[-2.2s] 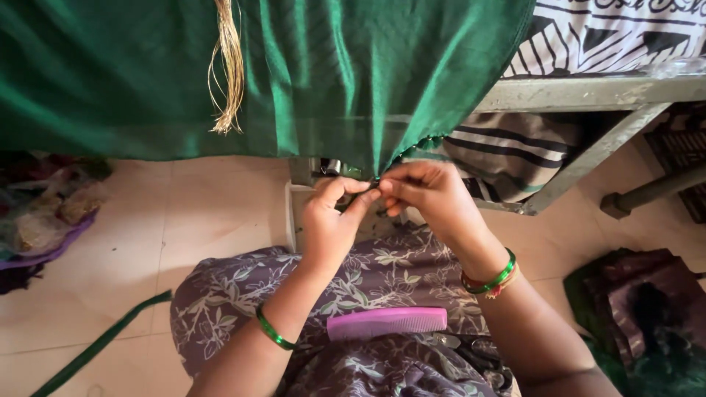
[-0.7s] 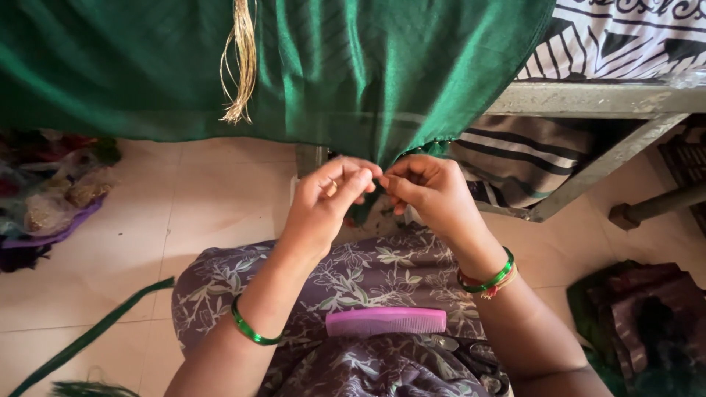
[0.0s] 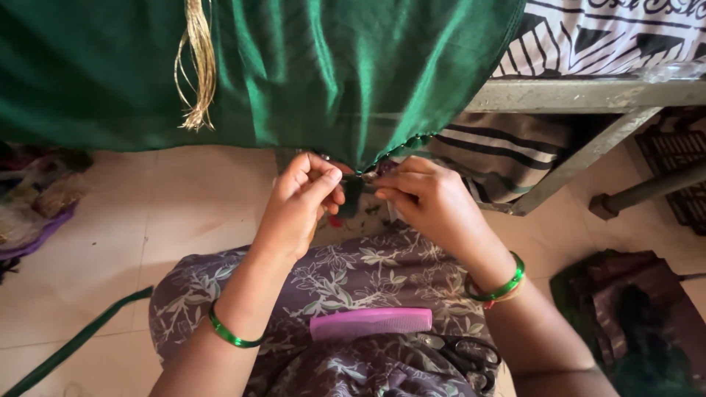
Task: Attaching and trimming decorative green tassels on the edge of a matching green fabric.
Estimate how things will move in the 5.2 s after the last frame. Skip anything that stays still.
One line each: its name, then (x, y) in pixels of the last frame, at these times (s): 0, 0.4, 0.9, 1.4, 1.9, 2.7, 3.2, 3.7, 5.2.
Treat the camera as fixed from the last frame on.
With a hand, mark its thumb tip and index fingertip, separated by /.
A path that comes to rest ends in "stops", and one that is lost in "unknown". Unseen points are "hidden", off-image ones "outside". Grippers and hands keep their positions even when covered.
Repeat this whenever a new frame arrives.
small green thread bundle: (351, 198) (353, 209) (364, 193) (363, 208) (362, 224) (383, 226) (367, 216) (364, 210) (364, 216)
left hand: (335, 173)/(335, 175) (350, 187)/(349, 185) (360, 199)/(357, 192) (341, 191)/(339, 185) (349, 191)/(347, 191) (355, 201)/(354, 198) (359, 204)/(356, 201) (358, 203)/(352, 200) (374, 213)/(365, 204)
right hand: (382, 194)/(379, 182) (390, 209)/(385, 200) (377, 186)/(355, 170) (368, 194)/(349, 176) (357, 191)/(346, 173) (373, 202)/(369, 190) (375, 200)/(375, 187) (374, 202)/(372, 184) (376, 201)/(374, 197)

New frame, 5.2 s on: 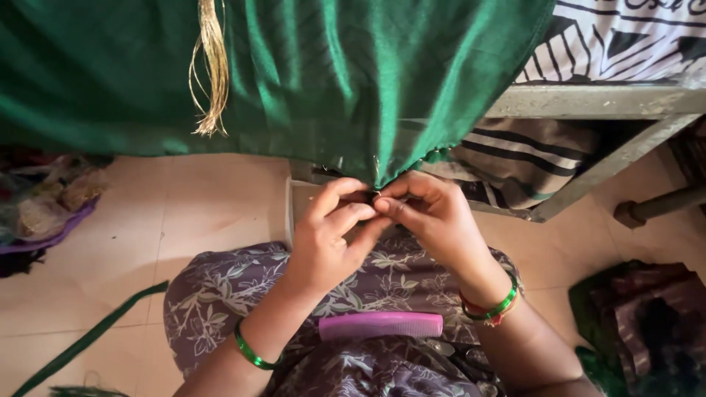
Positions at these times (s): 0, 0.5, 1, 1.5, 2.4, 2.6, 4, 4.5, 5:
green satin fabric with tassels: (320, 79) (304, 80) (313, 78) (307, 79) (301, 77) (304, 75) (308, 82) (316, 75) (299, 61)
black-handled scissors: (461, 358) (461, 358) (461, 358) (461, 358) (461, 358) (461, 358) (461, 363) (462, 355) (469, 324)
small green thread bundle: (370, 221) (354, 222) (364, 222) hidden hidden (351, 239) hidden (368, 189) (362, 183)
left hand: (380, 217)/(371, 209) (350, 203)/(347, 194) (352, 189)/(344, 192) (371, 204)/(372, 196) (358, 204)/(353, 199) (365, 206)/(363, 202) (353, 147)/(351, 142) (373, 161)/(370, 161) (344, 156)/(339, 160)
right hand: (382, 204)/(381, 200) (382, 203)/(382, 193) (401, 206)/(379, 199) (390, 199)/(382, 189) (380, 197)/(370, 186) (379, 206)/(379, 194) (478, 382)/(467, 365) (492, 386)/(488, 362) (494, 371)/(482, 341)

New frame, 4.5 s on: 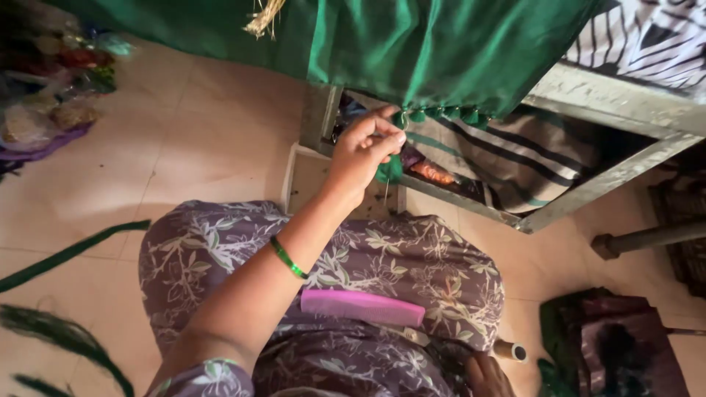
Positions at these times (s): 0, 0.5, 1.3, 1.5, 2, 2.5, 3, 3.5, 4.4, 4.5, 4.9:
green satin fabric with tassels: (359, 40) (348, 19) (339, 16) (339, 20) (347, 13) (347, 13) (347, 13) (347, 13) (353, 40) (349, 36) (361, 40)
black-handled scissors: (441, 347) (460, 315) (472, 209) (488, 192) (457, 157) (440, 146) (445, 189) (417, 317) stops
small green thread bundle: (388, 165) (384, 158) (377, 146) (380, 151) (379, 164) (378, 161) (352, 180) (307, 256) (468, 197) (459, 208) (448, 205)
left hand: (399, 138)/(395, 137) (373, 126)/(368, 129) (382, 112)/(377, 108) (395, 118)/(395, 121) (387, 135)/(394, 137) (385, 137)/(391, 136) (354, 164)/(360, 169) (293, 265)/(305, 269) (402, 128)/(409, 139) (396, 119)/(408, 128) (418, 135)/(421, 134)
right hand: (467, 379)/(467, 356) (483, 358)/(472, 331) (493, 257)/(493, 246) (504, 249)/(520, 219) (475, 213)/(501, 185) (454, 205)/(481, 166) (473, 239)/(491, 220) (427, 284)/(420, 285) (456, 188)/(463, 180) (459, 194)/(467, 187) (450, 198)/(454, 193)

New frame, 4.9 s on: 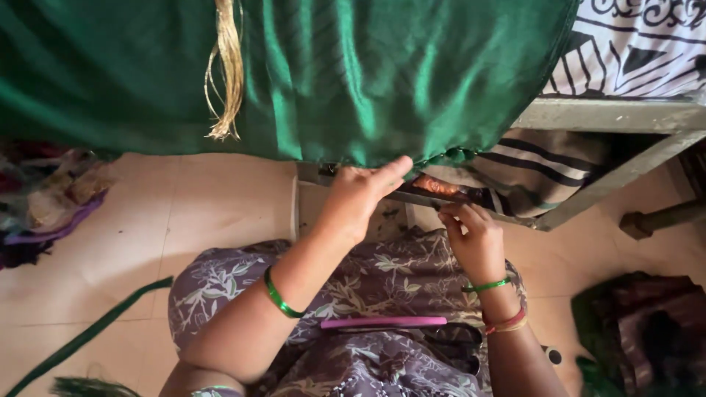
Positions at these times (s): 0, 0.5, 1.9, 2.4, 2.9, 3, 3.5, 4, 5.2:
green satin fabric with tassels: (329, 79) (317, 86) (333, 98) (335, 93) (335, 83) (341, 78) (335, 84) (336, 86) (327, 79)
small green thread bundle: (441, 223) (422, 222) (392, 234) (382, 229) (375, 233) (385, 233) (384, 229) hidden hidden
left hand: (398, 161)/(402, 158) (404, 194)/(409, 180) (385, 211)/(389, 204) (385, 207)/(390, 203) (370, 183)/(371, 211) (367, 182)/(365, 200) (372, 203)/(362, 203) (381, 204)/(378, 203) (377, 181)/(383, 213)
right hand: (444, 214)/(446, 209) (433, 219)/(435, 212) (407, 210)/(401, 209) (395, 210)/(392, 210) (391, 220)/(383, 215) (394, 217)/(387, 212) (391, 206)/(388, 203) (394, 203)/(394, 200) (391, 203)/(394, 196)

